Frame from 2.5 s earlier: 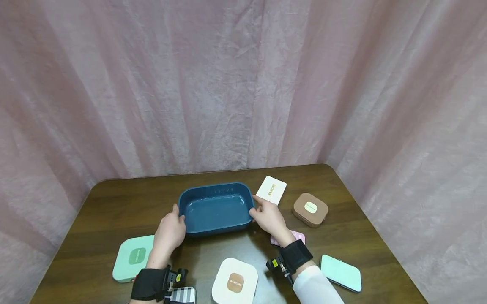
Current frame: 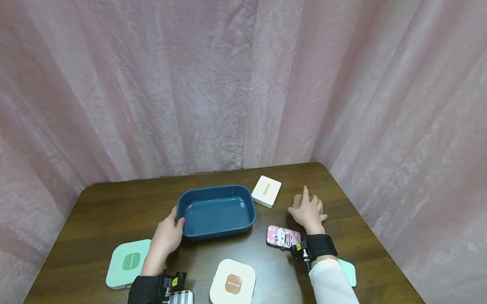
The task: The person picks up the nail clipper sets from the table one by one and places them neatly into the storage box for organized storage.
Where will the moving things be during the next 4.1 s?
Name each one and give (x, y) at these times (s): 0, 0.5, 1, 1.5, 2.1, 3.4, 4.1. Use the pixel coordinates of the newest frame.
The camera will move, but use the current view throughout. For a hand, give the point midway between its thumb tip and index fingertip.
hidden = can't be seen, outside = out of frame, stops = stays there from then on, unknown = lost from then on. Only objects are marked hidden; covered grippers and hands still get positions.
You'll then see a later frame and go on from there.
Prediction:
brown square nail clipper case: (306, 208) (306, 208) (308, 211) (309, 214) (312, 214) (310, 211) (296, 206)
right hand: (295, 197) (303, 202) (305, 205) (308, 204) (315, 207) (317, 201) (301, 197)

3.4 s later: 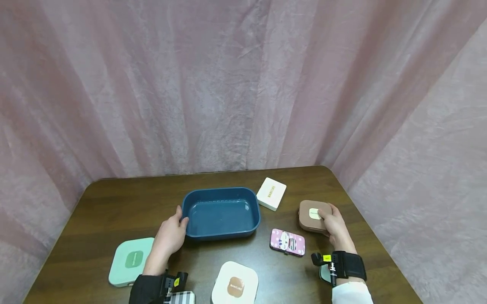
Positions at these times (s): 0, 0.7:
brown square nail clipper case: (315, 215) (301, 210)
right hand: (322, 206) (306, 200)

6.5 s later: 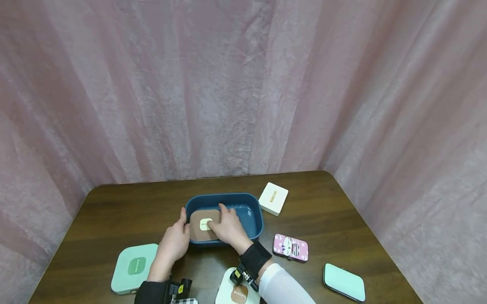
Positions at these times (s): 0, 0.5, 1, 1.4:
right hand: (213, 211) (213, 210) (212, 206) (216, 202)

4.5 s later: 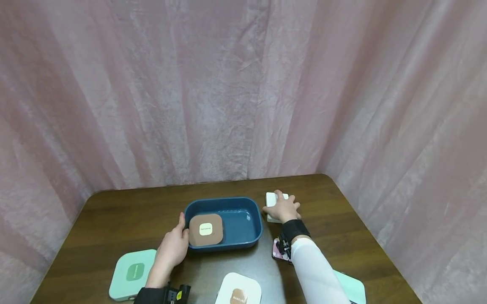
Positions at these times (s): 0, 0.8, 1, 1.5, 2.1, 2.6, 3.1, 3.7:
white manicure case with gold lettering: (278, 207) (275, 205) (274, 205) (270, 203) (262, 202) (252, 206) (242, 211) (238, 217)
right hand: (267, 199) (268, 196) (267, 195) (263, 193) (255, 192) (245, 195) (235, 200) (229, 207)

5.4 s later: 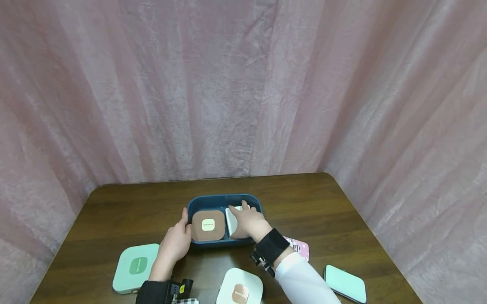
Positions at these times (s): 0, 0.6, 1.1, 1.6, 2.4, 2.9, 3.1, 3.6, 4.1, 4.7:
right hand: (227, 221) (225, 221) (227, 220) (227, 221) (230, 220) (246, 215) (254, 215) (271, 218) (283, 222) (283, 244)

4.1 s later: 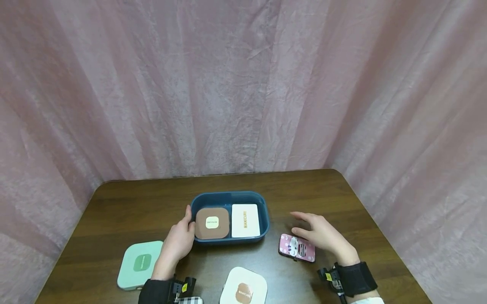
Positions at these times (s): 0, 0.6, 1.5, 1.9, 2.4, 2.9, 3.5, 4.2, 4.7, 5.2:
pink cartoon nail clipper case: (297, 247) (297, 248) (297, 248) (297, 249) (297, 249) (295, 248) (296, 248) (296, 247) (295, 242) (292, 231)
right hand: (289, 220) (289, 243) (286, 249) (289, 250) (289, 251) (288, 250) (287, 251) (289, 250) (288, 244) (284, 232)

